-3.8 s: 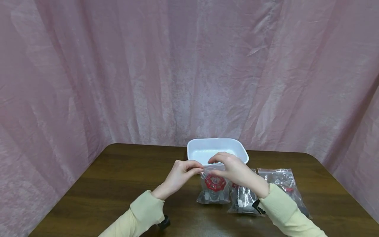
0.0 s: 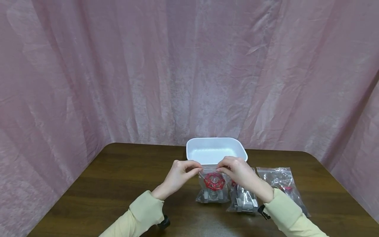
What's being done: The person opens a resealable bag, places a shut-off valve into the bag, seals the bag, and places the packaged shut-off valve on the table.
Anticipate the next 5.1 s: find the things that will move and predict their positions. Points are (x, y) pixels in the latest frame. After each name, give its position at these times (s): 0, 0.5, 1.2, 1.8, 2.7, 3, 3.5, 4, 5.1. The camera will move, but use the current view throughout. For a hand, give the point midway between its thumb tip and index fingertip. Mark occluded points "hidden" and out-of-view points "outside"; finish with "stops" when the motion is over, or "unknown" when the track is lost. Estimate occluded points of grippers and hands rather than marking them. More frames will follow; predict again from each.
right hand: (215, 170) (215, 169) (214, 169) (214, 170) (219, 170) (221, 170) (227, 172) (228, 172) (220, 170)

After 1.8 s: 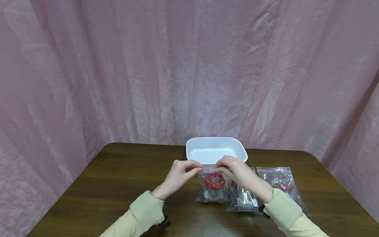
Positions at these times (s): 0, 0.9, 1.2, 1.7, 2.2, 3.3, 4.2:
clear resealable bag with red-handled shut-off valve: (213, 184) (213, 184) (213, 184) (213, 185) (214, 185) (209, 190) (205, 193)
right hand: (214, 169) (219, 170) (221, 170) (227, 172) (227, 171) (220, 170) (213, 173)

